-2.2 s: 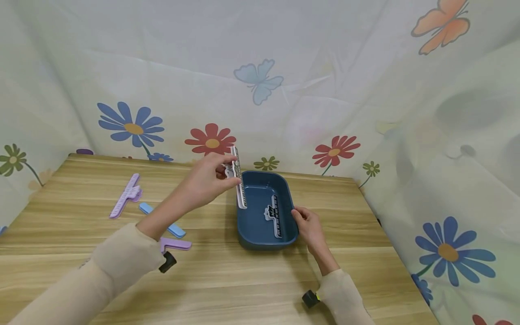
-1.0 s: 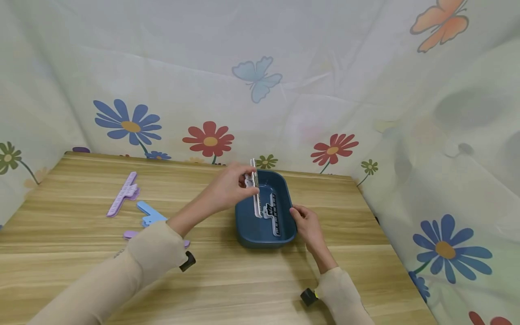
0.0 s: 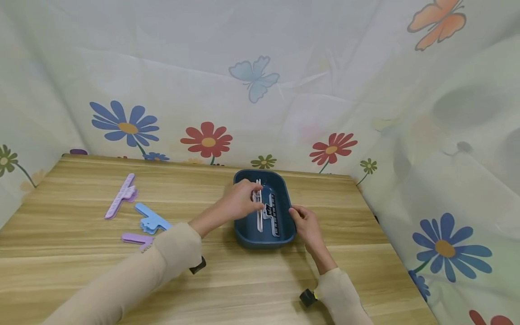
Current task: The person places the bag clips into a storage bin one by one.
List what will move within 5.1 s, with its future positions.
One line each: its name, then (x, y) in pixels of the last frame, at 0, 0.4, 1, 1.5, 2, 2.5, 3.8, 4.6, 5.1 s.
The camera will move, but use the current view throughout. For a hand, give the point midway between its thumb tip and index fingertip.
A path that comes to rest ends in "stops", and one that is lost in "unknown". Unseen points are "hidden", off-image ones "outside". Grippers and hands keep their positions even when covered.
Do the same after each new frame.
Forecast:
silver-gray bag clip: (259, 205) (261, 210) (261, 213) stops
left hand: (259, 197) (261, 201) (261, 204) (261, 205) (261, 203) (262, 199) (228, 185) (188, 175) (164, 171)

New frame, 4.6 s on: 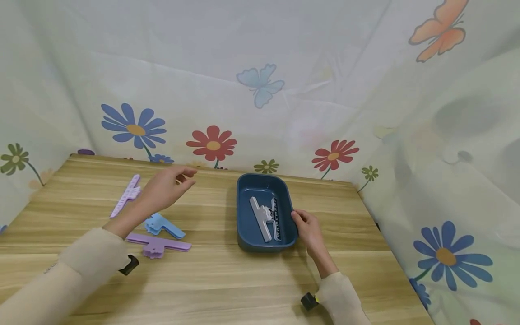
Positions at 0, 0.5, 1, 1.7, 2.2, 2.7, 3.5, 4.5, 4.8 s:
left hand: (194, 177) (170, 172) (153, 171) (143, 174) (141, 180) (140, 185) (140, 190) (138, 189) (134, 183)

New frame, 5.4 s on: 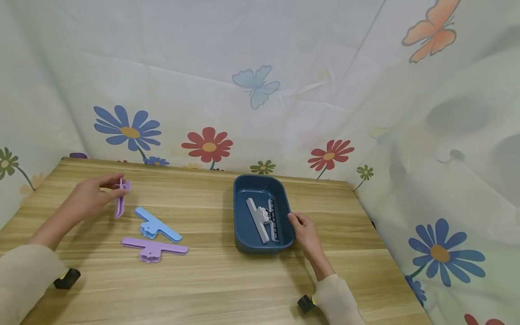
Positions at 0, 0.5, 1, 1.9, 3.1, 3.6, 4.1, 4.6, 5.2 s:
purple bag clip: (122, 194) (127, 184) (125, 180) (123, 179) (145, 187) (163, 189) (176, 194) (192, 197) (205, 203)
left hand: (126, 181) (129, 172) (128, 167) (126, 167) (147, 175) (166, 178) (180, 182) (195, 185) (207, 191)

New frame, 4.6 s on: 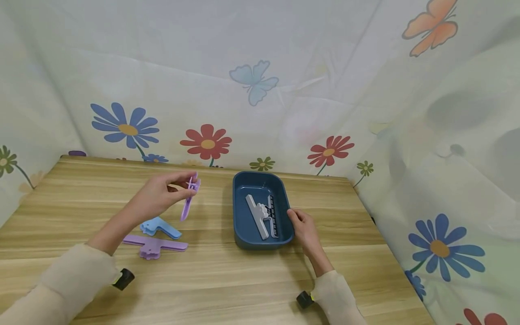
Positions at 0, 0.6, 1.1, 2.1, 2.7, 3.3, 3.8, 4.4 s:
purple bag clip: (190, 195) (204, 200) (213, 203) (243, 205) (246, 206) (249, 219) stops
left hand: (193, 183) (206, 188) (216, 190) (246, 194) (249, 196) (245, 201) (233, 200) (213, 199)

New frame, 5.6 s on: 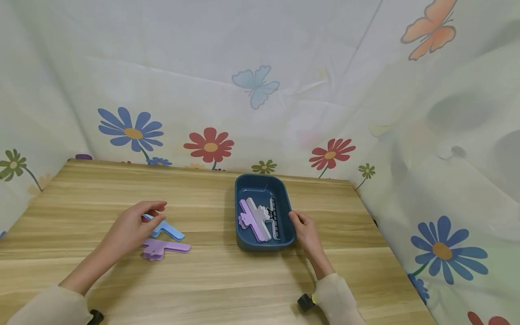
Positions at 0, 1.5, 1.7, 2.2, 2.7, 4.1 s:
light blue bag clip: (161, 225) (160, 223) (161, 222) (155, 216) (154, 206) (149, 188)
left hand: (164, 208) (153, 225) (154, 225) (150, 216) (152, 201) (147, 183)

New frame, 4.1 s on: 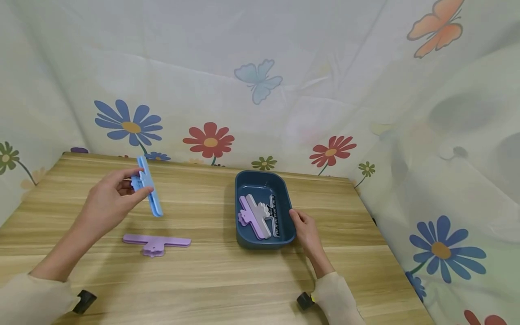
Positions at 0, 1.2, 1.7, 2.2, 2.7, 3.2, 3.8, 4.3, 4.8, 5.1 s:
light blue bag clip: (148, 185) (169, 193) (183, 194) (200, 195) (222, 195) (242, 197) (254, 202) (259, 209) (263, 219) (261, 220)
left hand: (146, 179) (167, 186) (181, 188) (197, 189) (219, 189) (240, 190) (254, 196) (258, 201) stops

